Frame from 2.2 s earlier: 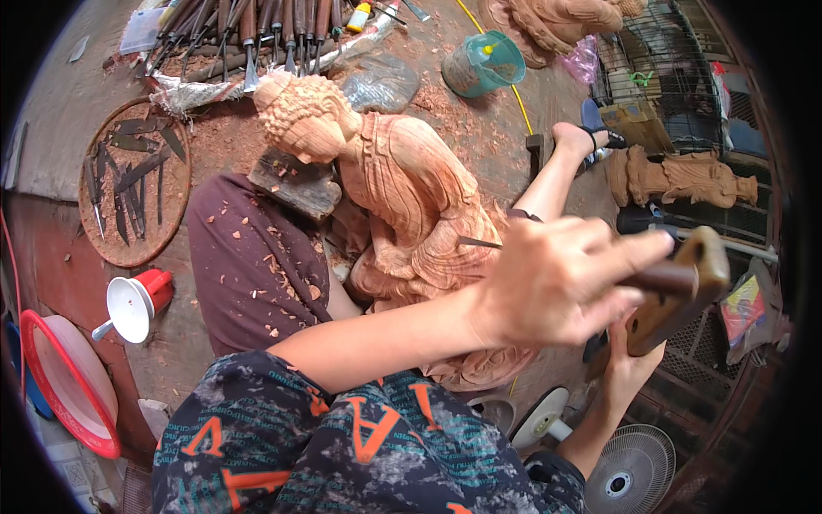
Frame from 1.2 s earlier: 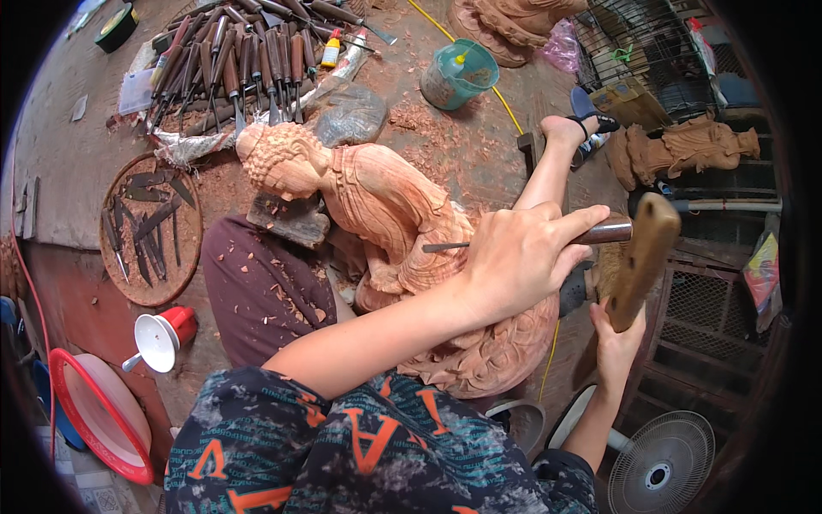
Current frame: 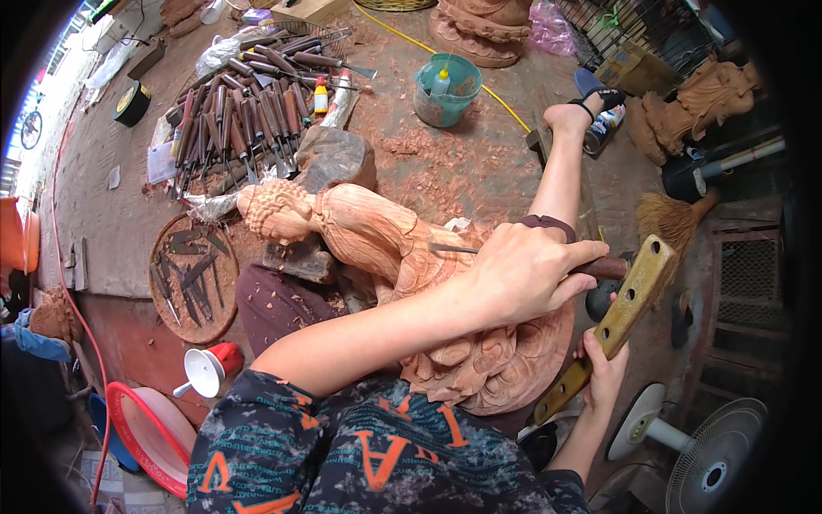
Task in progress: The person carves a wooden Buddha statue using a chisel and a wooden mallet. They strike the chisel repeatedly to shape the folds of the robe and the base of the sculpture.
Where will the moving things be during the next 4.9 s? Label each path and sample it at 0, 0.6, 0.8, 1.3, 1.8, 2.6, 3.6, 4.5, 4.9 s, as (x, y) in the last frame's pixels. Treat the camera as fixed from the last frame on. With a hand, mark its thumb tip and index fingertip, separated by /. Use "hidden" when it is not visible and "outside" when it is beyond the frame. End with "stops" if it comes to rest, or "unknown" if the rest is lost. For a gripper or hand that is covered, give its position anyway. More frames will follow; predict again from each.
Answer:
flat wooden mallet with holes: (614, 328) (609, 329) (609, 323) (618, 328) (609, 324) (622, 333) (587, 335) (599, 330) (598, 330)
chisel with dark brown handle: (533, 260) (522, 260) (520, 258) (526, 264) (520, 265) (511, 351) hidden hidden hidden
left hand: (585, 285)/(597, 248) (575, 281)/(579, 253) (572, 278)/(574, 251) (579, 291)/(585, 260) (578, 295)/(585, 263) (553, 371)/(565, 324) (215, 121)/(218, 116) (224, 143)/(231, 140) (280, 154)/(276, 149)
right hand: (587, 334)/(610, 302) (577, 337)/(603, 310) (574, 345)/(587, 331) (583, 339)/(618, 310) (576, 344)/(593, 333) (574, 361)/(604, 331) (537, 384)/(548, 349) (559, 378)/(567, 314) (560, 377)/(565, 315)

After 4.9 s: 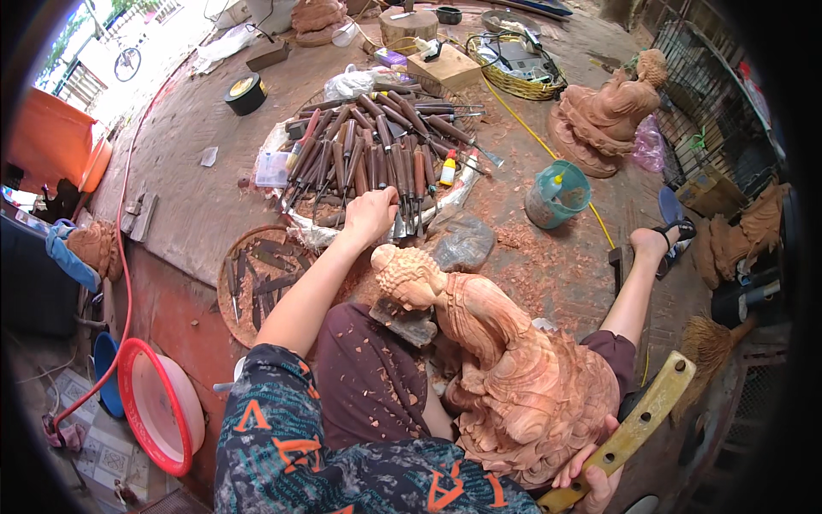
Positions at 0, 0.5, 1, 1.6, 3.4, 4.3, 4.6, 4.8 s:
thin chisel with blue collar: hidden hidden hidden hidden (326, 163) (296, 167) (308, 166) (336, 172)
left hand: (393, 207)/(389, 200) (381, 217)/(380, 211) (355, 222)/(350, 211) (339, 206)/(341, 195) (334, 151)/(338, 149) (309, 157)/(308, 150) (313, 147)/(319, 140) (331, 158)/(345, 132)

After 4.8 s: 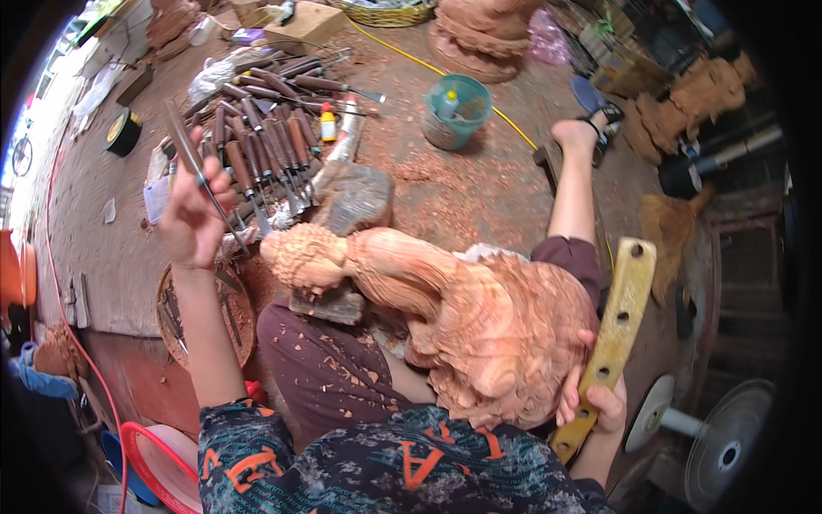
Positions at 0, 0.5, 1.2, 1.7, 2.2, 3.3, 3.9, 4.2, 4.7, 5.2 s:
flat wooden mallet with holes: (610, 351) (594, 353) (611, 343) (642, 371) (631, 382) (618, 382) (617, 368) (620, 367) (613, 357) (628, 347)
thin chisel with blue collar: (202, 177) (392, 303) (540, 378) (538, 346) (537, 345) (536, 330) (536, 323) (537, 320) (541, 313) (548, 307)
left hand: (189, 166)/(200, 130) (185, 340)/(253, 260) (589, 433)/(597, 422) (589, 399)/(615, 378) (592, 403)/(608, 375) (595, 377)/(600, 358) (593, 368)/(598, 347) (592, 365)/(600, 344) (602, 358)/(613, 334) (611, 342)/(627, 318)
right hand: (591, 391)/(582, 329) (575, 393)/(565, 329) (594, 395)/(591, 339) (597, 392)/(630, 352) (586, 393)/(625, 358) (578, 382)/(608, 362) (575, 380)/(593, 366) (575, 378)/(595, 361) (584, 373)/(603, 353) (589, 365)/(610, 344)

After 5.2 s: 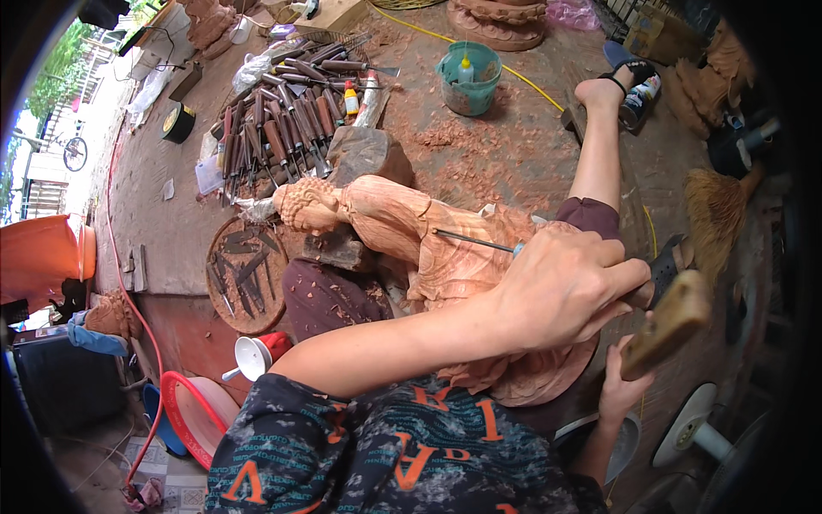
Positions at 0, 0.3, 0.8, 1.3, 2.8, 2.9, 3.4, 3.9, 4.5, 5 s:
flat wooden mallet with holes: (659, 332) (668, 317) (667, 285) (673, 273) (613, 436) (627, 448) (630, 393) (653, 391) (649, 362) (684, 349)
thin chisel with blue collar: (537, 257) (535, 245) (535, 229) (537, 221) (508, 318) (512, 316) (526, 305) (532, 298) (538, 286) (538, 270)
left hand: (617, 309)/(635, 278) (624, 292)/(640, 259) (631, 253)/(642, 216) (629, 231)/(631, 207) (556, 411)/(579, 389) (560, 407)/(582, 387) (576, 384)/(598, 363) (585, 374)/(602, 352) (598, 351)/(610, 329) (623, 330)/(631, 305)
right hand: (613, 348)/(639, 325) (618, 340)/(648, 312) (631, 323)/(649, 309) (626, 320)/(650, 294) (601, 385)/(618, 383) (602, 383)/(617, 381) (593, 388)/(622, 369) (597, 376)/(644, 353) (613, 364)/(650, 345) (633, 353)/(653, 337)

